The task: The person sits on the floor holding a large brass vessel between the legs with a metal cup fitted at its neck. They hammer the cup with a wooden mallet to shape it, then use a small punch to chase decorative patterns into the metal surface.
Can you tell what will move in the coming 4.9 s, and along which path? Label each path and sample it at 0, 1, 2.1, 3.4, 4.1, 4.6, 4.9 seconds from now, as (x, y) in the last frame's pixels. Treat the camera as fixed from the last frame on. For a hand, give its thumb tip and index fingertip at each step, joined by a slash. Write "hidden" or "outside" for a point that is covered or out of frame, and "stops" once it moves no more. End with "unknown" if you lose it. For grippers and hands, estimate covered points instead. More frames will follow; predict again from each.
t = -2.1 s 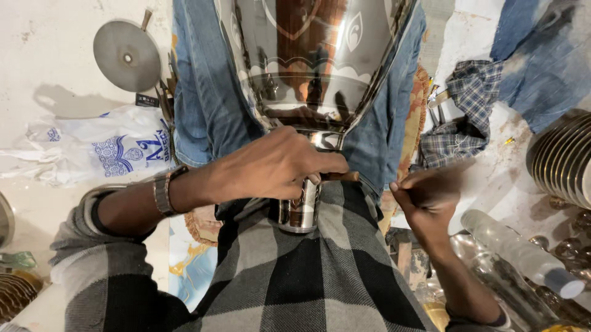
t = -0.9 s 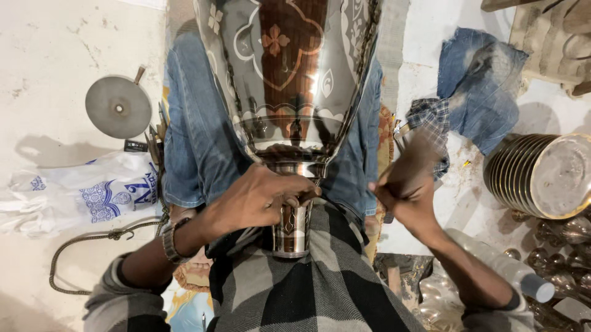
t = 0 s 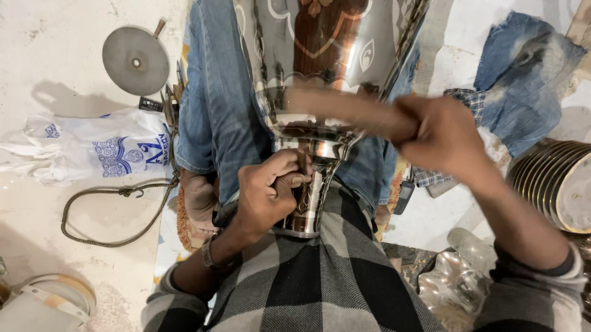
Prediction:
wooden mallet stick: (369, 114) (402, 100) (403, 205) (391, 155) (367, 125) (360, 119) (432, 111)
small metal punch: (304, 164) (317, 169) (334, 197) (311, 177) (298, 174) (315, 176) (317, 176)
left hand: (290, 179)/(306, 156) (295, 183)/(315, 154) (303, 195)/(342, 188) (299, 181)/(317, 169) (290, 183)/(300, 163) (299, 185)/(316, 163) (300, 188)/(317, 164)
right hand: (407, 147)/(391, 130) (371, 152)/(379, 149) (398, 211)/(406, 206) (416, 169)/(414, 163) (410, 145)/(400, 133) (379, 161)/(380, 144) (384, 164)/(393, 154)

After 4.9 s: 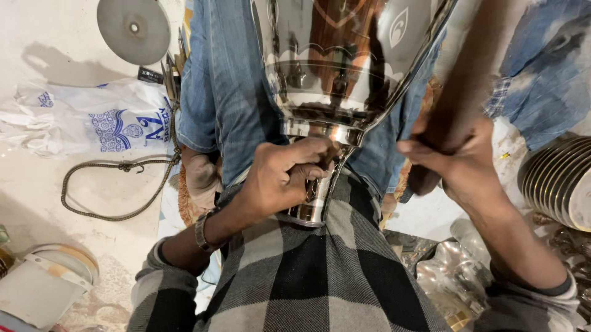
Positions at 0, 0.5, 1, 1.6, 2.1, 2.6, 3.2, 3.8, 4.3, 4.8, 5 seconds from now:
wooden mallet stick: (462, 92) (430, 171) (444, 241) (422, 208) (432, 145) (393, 113) (376, 119) (464, 214) (490, 276) (425, 200) (415, 165)
small metal punch: (328, 158) (343, 172) (343, 198) (348, 198) (335, 172) (311, 170) (330, 172) (347, 195) (338, 216) (334, 194) (325, 172)
left hand: (309, 169)/(329, 144) (309, 176)/(347, 160) (304, 196)/(362, 190) (315, 197)/(355, 189) (307, 183)/(336, 158) (300, 173)/(316, 160) (317, 182)/(332, 160) (304, 196)/(350, 185) (317, 213)/(354, 215) (306, 198)/(343, 185) (307, 181)/(332, 169)
right hand: (401, 149)/(412, 138) (421, 191)/(430, 190) (403, 212)/(417, 217) (421, 205)/(428, 204) (442, 174)/(440, 171) (431, 153)/(425, 138) (409, 153)/(402, 136) (436, 216)/(437, 212) (424, 229)/(432, 227) (444, 204)/(452, 196) (444, 187)/(444, 178)

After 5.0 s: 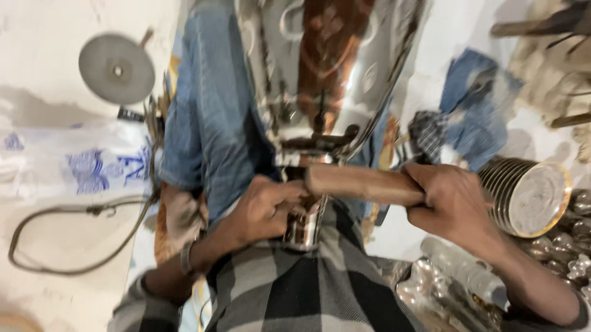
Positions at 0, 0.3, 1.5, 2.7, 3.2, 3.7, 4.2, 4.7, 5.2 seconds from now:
wooden mallet stick: (383, 186) (367, 160) (350, 137) (376, 189) (382, 209) (380, 201) (392, 209) (400, 171) (337, 90)
small metal punch: (308, 196) (302, 190) (295, 174) (318, 190) (329, 198) (336, 200) (329, 196) (317, 186) (294, 174)
left hand: (293, 206)/(315, 193) (285, 204)/(304, 182) (300, 185)/(303, 165) (295, 193)/(328, 178) (316, 199)/(343, 193) (310, 180)/(354, 194) (304, 190)/(342, 189) (294, 189)/(321, 178) (285, 184)/(298, 169)
right hand: (409, 203)/(408, 196) (397, 176)/(388, 163) (347, 191)/(349, 169) (396, 209)/(400, 213) (391, 231)/(393, 221) (367, 228)/(375, 221) (396, 216)/(402, 208) (396, 189)/(393, 180) (383, 138)/(373, 122)

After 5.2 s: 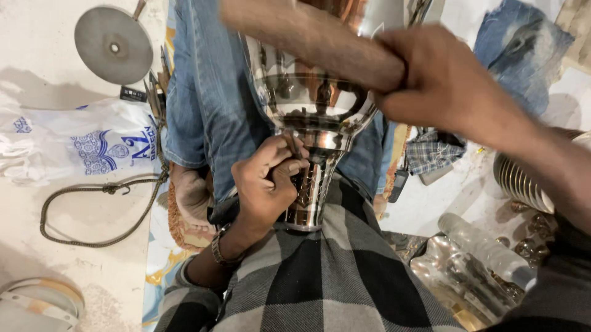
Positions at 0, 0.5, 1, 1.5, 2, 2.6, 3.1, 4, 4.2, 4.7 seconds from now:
wooden mallet stick: (342, 51) (373, 93) (430, 114) (402, 124) (397, 137) (382, 137) (360, 133) (360, 188) (367, 211) (368, 237)
small metal punch: (295, 149) (287, 152) (288, 142) (299, 144) (353, 162) (351, 161) (347, 153) (340, 175) (349, 184) (337, 188)
left hand: (286, 160)/(299, 144) (283, 159)/(288, 142) (298, 154)/(290, 129) (308, 151)/(306, 129) (326, 162)/(356, 155) (323, 168)/(358, 151) (317, 164)/(350, 140) (316, 165)/(357, 168) (329, 172)/(364, 180) (319, 175)/(327, 184)
right hand: (395, 105)/(384, 87) (360, 109)/(359, 90) (367, 145)/(382, 132) (361, 164)/(366, 143) (349, 175)/(362, 165) (355, 191)/(363, 174) (353, 189)/(361, 170) (348, 176)/(359, 174) (348, 176)/(364, 176) (352, 183)/(364, 178)

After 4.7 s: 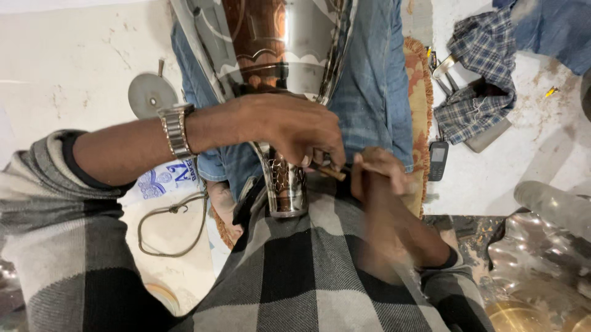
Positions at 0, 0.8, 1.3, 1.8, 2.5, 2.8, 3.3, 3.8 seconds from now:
wooden mallet stick: (380, 217) (375, 209) (392, 166) (358, 139) (339, 95) (391, 96) (399, 156) (433, 189)
small metal punch: (328, 171) (324, 173) (323, 160) (314, 150) (278, 128) (315, 139) (329, 152) (332, 169)
left hand: (306, 161)/(316, 168) (296, 152)/(321, 163) (302, 151)/(334, 143) (282, 153)/(321, 136) (275, 146)/(286, 119) (287, 158)/(318, 126) (298, 149)/(341, 140) (314, 156)/(341, 168)
right hand: (352, 162)/(363, 155) (349, 157)/(358, 155) (357, 160)/(367, 156) (373, 162)/(376, 155) (357, 142)/(357, 126) (355, 144)/(364, 151) (388, 171)/(393, 165) (395, 156)/(400, 161)

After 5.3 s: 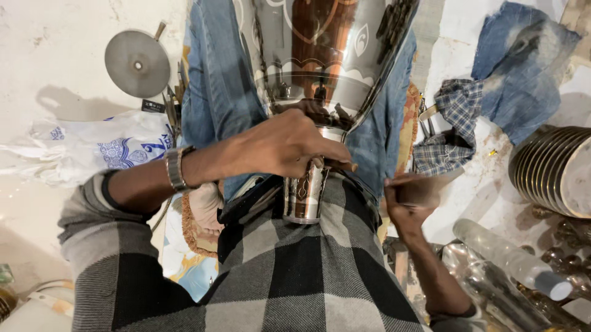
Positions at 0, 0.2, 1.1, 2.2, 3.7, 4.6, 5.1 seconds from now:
wooden mallet stick: (420, 189) (434, 169) (398, 142) (425, 241) (408, 223) (398, 173) (396, 148)
small metal punch: (339, 165) (335, 159) (346, 165) (340, 189) (335, 192) (328, 159) (331, 150)
left hand: (309, 150)/(349, 152) (309, 155)/(342, 146) (317, 155)/(359, 153) (322, 171)/(342, 187) (325, 170)/(339, 185) (311, 148)/(347, 155) (314, 152)/(334, 146)
right hand: (390, 184)/(395, 185) (402, 177)/(409, 174) (370, 173)/(376, 168) (388, 198)/(399, 202) (378, 210)/(390, 201) (398, 188)/(402, 182) (403, 161)/(410, 149)

